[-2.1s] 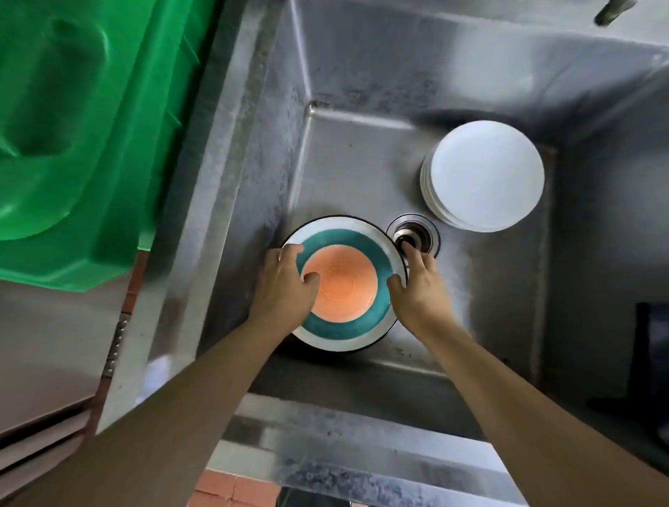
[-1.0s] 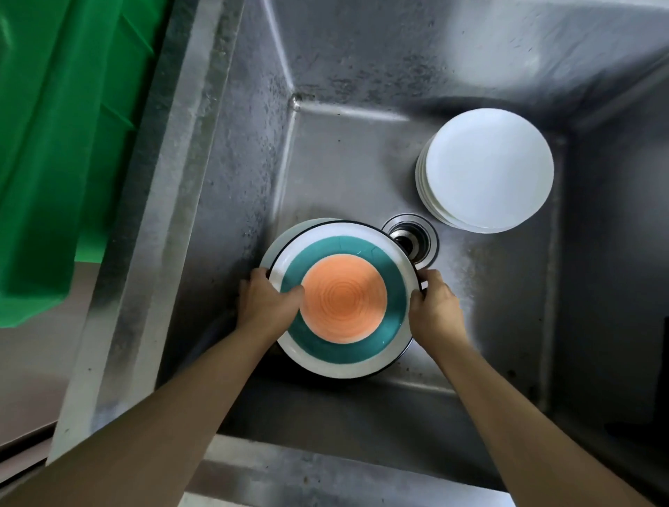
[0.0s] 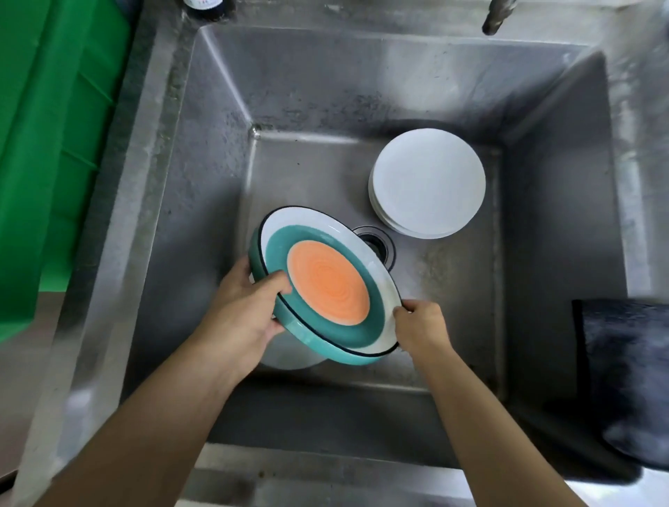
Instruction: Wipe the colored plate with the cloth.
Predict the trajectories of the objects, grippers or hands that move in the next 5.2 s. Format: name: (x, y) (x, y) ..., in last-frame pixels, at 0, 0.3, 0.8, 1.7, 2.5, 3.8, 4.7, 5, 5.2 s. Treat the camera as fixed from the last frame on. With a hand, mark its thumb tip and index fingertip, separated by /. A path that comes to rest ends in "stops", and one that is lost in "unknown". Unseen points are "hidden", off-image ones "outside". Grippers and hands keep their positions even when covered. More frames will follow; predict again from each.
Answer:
teal and orange plate: (327, 284) (353, 271) (403, 306) (503, 315) outside (602, 176) hidden hidden hidden
dark gray cloth: (627, 376) (627, 376) (627, 376) (607, 342) (482, 243) (384, 296) (556, 189) (543, 204) (562, 178)
left hand: (288, 288)/(292, 252) (341, 279)/(334, 212) (351, 316)/(364, 303) (387, 341)/(424, 310) outside/(618, 419) (259, 383)/(302, 258) unknown
right hand: (403, 319)/(392, 327) (394, 322)/(392, 315) (477, 305)/(470, 278) (655, 389)/outside (647, 336)/(664, 218) outside/(422, 434) outside outside outside

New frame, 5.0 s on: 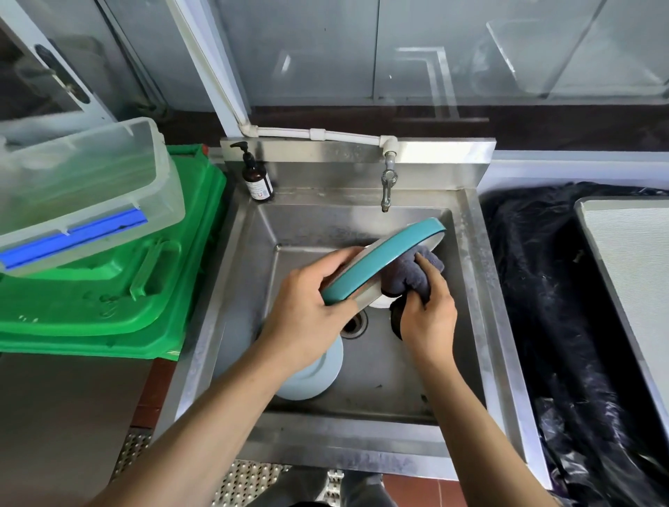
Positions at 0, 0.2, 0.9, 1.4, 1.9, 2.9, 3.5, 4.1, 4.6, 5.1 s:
teal and orange plate: (378, 268) (367, 281) (354, 291) (329, 270) (336, 270) (349, 269) (334, 264) (356, 296) (351, 305) (326, 290)
dark gray cloth: (411, 280) (411, 269) (340, 273) (358, 328) (397, 271) (332, 261) (376, 307) (388, 207) (402, 239) (359, 221)
left hand: (360, 298)/(380, 250) (337, 305)/(357, 258) (307, 313)/(322, 274) (290, 298)/(300, 261) (297, 307)/(308, 260) (301, 301)/(315, 257) (292, 301)/(305, 256) (297, 322)/(320, 279) (284, 329)/(312, 286) (306, 218)/(324, 202)
right hand: (417, 290)/(420, 254) (417, 282)/(423, 242) (334, 297)/(316, 265) (359, 343)/(338, 321) (393, 284)/(389, 259) (331, 287)/(305, 251) (383, 328)/(363, 304) (388, 239)/(401, 185) (397, 234)/(400, 207) (362, 228)/(360, 187)

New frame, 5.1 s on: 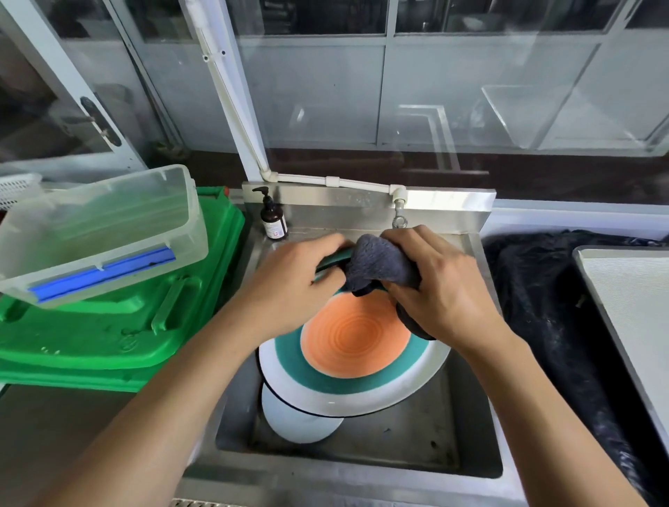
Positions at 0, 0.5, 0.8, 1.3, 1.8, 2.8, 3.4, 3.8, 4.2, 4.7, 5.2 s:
teal and orange plate: (354, 332) (360, 302) (360, 317) (356, 320) (358, 313) (354, 303) (353, 317) (366, 298) (354, 308) (354, 319) (353, 292)
dark gray cloth: (384, 270) (437, 263) (426, 278) (395, 267) (429, 278) (428, 273) (391, 265) (437, 259) (408, 263) (388, 261) (431, 269)
left hand: (339, 266)/(354, 252) (329, 241)/(333, 234) (313, 269)/(311, 246) (348, 264)/(356, 249) (314, 255)/(316, 253) (320, 248)/(327, 239) (342, 261)/(350, 246) (329, 245)/(330, 240) (312, 258)/(308, 257) (315, 264)/(313, 261) (290, 248)/(289, 247)
right hand: (387, 276)/(385, 240) (434, 259)/(434, 238) (426, 271)/(426, 249) (404, 277)/(401, 237) (430, 270)/(429, 257) (431, 267)/(431, 254) (401, 271)/(397, 230) (444, 254)/(447, 239) (406, 261)/(415, 233) (398, 261)/(406, 231) (436, 259)/(439, 259)

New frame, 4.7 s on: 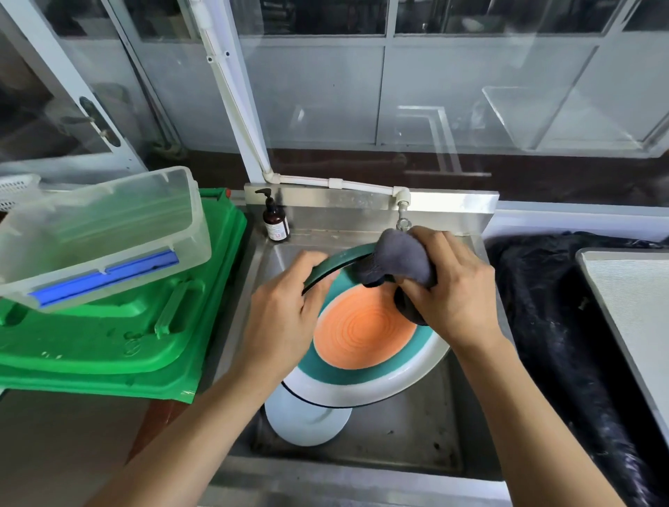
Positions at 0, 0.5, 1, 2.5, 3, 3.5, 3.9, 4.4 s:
teal and orange plate: (365, 325) (362, 298) (344, 338) (339, 297) (338, 300) (356, 299) (340, 322) (339, 290)
dark gray cloth: (397, 266) (439, 273) (396, 278) (323, 353) (382, 336) (385, 311) (394, 334) (416, 347)
left hand: (326, 270)/(323, 266) (300, 253)/(298, 252) (325, 269)/(330, 259) (286, 252)/(291, 251) (291, 255)/(294, 268) (336, 310)/(337, 285) (336, 349)/(354, 306) (362, 359)/(365, 307)
right hand: (407, 266)/(416, 235) (445, 263)/(447, 263) (395, 274)/(401, 244) (310, 384)/(299, 361) (389, 331)/(387, 339) (385, 238)/(378, 271) (374, 293)/(391, 291) (399, 305)/(395, 294)

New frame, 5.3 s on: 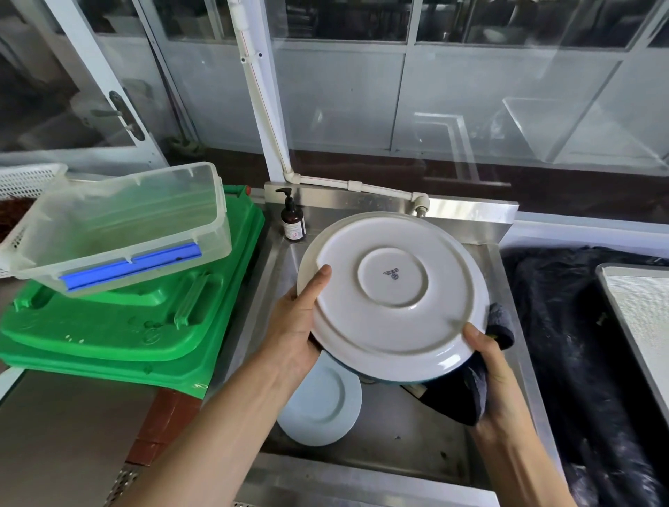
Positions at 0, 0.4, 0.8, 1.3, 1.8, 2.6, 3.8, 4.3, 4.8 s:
teal and orange plate: (392, 293) (377, 292) (390, 320) (377, 329) (374, 320) (364, 279) (359, 290) (376, 297) (373, 290)
dark gray cloth: (463, 376) (480, 359) (437, 243) (395, 250) (406, 251) (370, 325) (355, 342) (380, 335) (392, 342)
left hand: (336, 272)/(336, 277) (329, 277)/(325, 272) (360, 302)/(353, 291) (360, 310)/(353, 303) (356, 267)/(354, 287) (322, 239)/(329, 253) (326, 243)/(332, 260) (347, 257)/(348, 267) (347, 251)/(350, 265)
right hand: (460, 329)/(442, 312) (494, 322)/(487, 331) (430, 264)/(424, 234) (378, 285)/(367, 238) (393, 283)/(397, 239) (346, 368)/(349, 310) (335, 381)/(333, 327) (358, 359)/(370, 303) (370, 371)/(380, 321)

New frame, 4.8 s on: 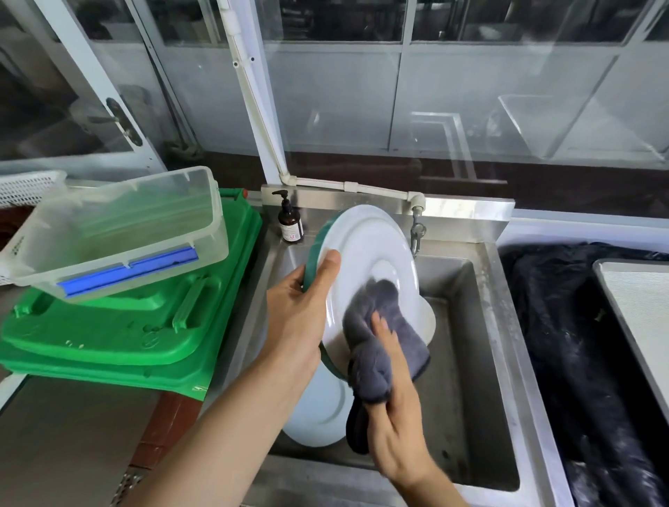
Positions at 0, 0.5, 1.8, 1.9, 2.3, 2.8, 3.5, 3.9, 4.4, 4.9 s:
teal and orange plate: (365, 291) (372, 311) (365, 285) (370, 281) (389, 321) (454, 360) (502, 346) (473, 367) (480, 382) (585, 424)
dark gray cloth: (383, 342) (390, 275) (362, 332) (369, 323) (437, 328) (574, 438) (557, 472) (557, 472) (557, 472) hidden
left hand: (339, 253)/(342, 266) (342, 268)/(348, 280) (325, 249)/(334, 261) (331, 251)/(342, 260) (363, 280)/(364, 287) (428, 313)/(423, 322) (511, 352)/(475, 363) (518, 432)/(488, 411) (423, 335)/(403, 338) (514, 355)/(488, 366)
right hand: (364, 371)/(374, 321) (375, 290)/(384, 243) (341, 356)/(343, 302) (344, 336)/(347, 287) (443, 325)/(438, 312) (524, 423)/(553, 405) (582, 315)/(554, 339) (547, 364)/(547, 386) (584, 422)/(575, 438) outside

